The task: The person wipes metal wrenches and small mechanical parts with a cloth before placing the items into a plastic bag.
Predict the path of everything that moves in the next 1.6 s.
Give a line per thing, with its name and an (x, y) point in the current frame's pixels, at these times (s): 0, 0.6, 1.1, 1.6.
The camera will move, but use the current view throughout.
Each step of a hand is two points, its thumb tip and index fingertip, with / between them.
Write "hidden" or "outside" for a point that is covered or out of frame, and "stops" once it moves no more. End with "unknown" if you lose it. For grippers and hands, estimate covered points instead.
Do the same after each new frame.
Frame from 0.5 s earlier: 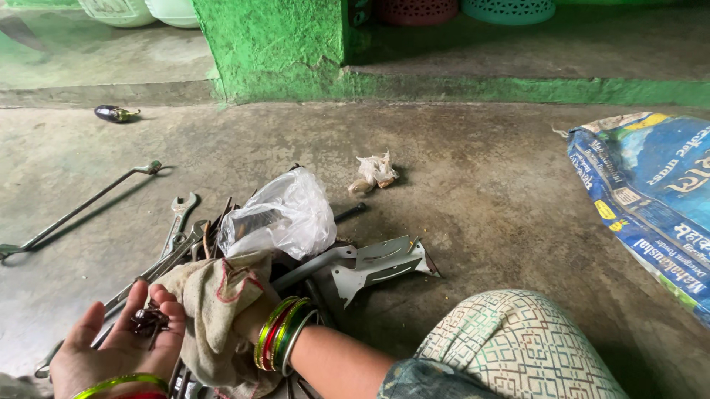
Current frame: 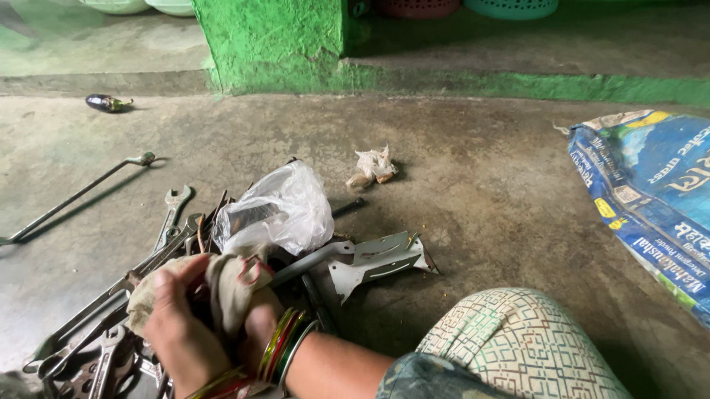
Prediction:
beige cloth rag: (222, 286) (178, 297) (202, 293) (202, 290)
left hand: (153, 279)/(203, 259) (234, 270)/(211, 235) (276, 350)/(274, 367) (139, 309)/(157, 306)
right hand: (212, 263)/(189, 286) (251, 245)/(202, 253) (263, 226)/(237, 233) (271, 226)/(240, 235)

